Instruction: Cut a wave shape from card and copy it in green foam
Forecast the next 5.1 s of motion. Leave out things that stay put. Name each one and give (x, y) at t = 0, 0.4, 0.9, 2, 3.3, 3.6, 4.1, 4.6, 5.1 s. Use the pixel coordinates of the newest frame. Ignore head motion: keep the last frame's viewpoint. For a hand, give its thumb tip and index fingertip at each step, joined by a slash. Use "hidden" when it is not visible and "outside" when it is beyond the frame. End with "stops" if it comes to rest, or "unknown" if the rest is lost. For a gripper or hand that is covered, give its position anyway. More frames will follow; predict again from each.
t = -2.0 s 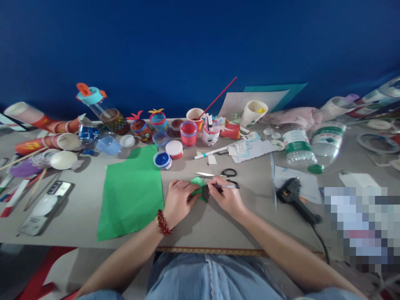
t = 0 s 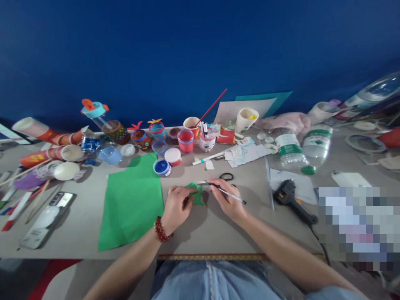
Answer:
small green sheet piece: (194, 191) (188, 185) (186, 185) (190, 173) (199, 181) (199, 181) (199, 180) (199, 178) (199, 174)
black-handled scissors: (218, 180) (218, 180) (217, 182) (222, 182) (219, 196) (219, 196) (219, 196) stops
black and clear pen: (227, 193) (260, 195) (281, 200) stops
left hand: (192, 197)/(198, 194) (189, 195)/(190, 184) (189, 193)/(178, 173) (196, 179)/(197, 172) (206, 184)/(207, 179) (206, 185)/(207, 180) (205, 184)/(206, 179) (204, 183)/(204, 178) (200, 180)/(200, 176)
right hand: (214, 188)/(209, 184) (248, 179)/(233, 167) (231, 186)/(224, 177) (224, 187)/(223, 185) (222, 204)/(222, 202) stops

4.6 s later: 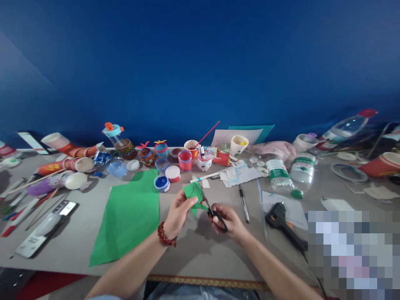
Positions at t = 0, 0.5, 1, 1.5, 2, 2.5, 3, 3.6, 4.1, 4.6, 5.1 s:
small green sheet piece: (194, 193) (193, 189) (193, 187) (197, 188) (197, 188) (199, 186) (199, 188) (201, 189) stops
left hand: (197, 198)/(198, 193) (194, 194)/(194, 191) (191, 192)/(190, 191) (193, 191)/(190, 188) (194, 193)/(190, 185) (194, 193)/(192, 183) (196, 195)/(198, 191) (198, 197)/(201, 193) stops

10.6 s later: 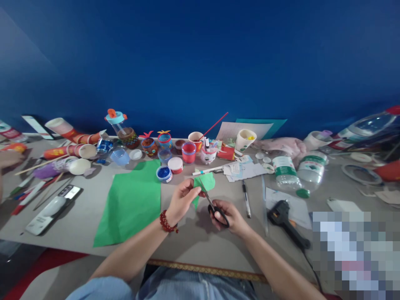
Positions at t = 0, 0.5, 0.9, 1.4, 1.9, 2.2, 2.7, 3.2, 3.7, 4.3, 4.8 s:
left hand: (202, 188)/(204, 188) (202, 188)/(203, 188) (200, 187)/(199, 190) (202, 189)/(200, 192) (203, 189)/(200, 191) (203, 189)/(201, 191) (203, 189)/(200, 191) (203, 189)/(201, 192) (203, 189)/(201, 191) (203, 189)/(201, 192) (198, 187)/(195, 190)

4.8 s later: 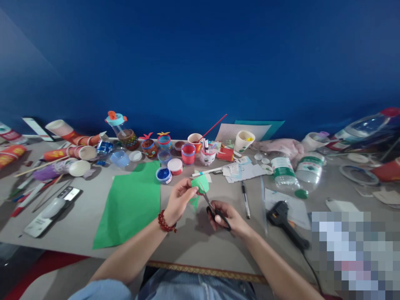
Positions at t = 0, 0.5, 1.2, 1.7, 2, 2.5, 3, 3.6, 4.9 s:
small green sheet piece: (201, 183) (193, 180) (211, 196) (209, 192) (211, 193) (196, 181) (199, 184) stops
black-handled scissors: (212, 209) (216, 210) (233, 191) (232, 191) (227, 195) (215, 207) stops
left hand: (197, 187)/(195, 190) (186, 184)/(183, 185) (203, 199)/(201, 197) (216, 204)/(216, 196) (213, 200)/(213, 196) (200, 189)/(201, 187) (202, 193)/(202, 192) stops
right hand: (216, 219)/(213, 218) (226, 225)/(219, 221) (221, 202)/(225, 195) (219, 201)/(226, 196) (215, 205)/(223, 199) (217, 217)/(217, 215) stops

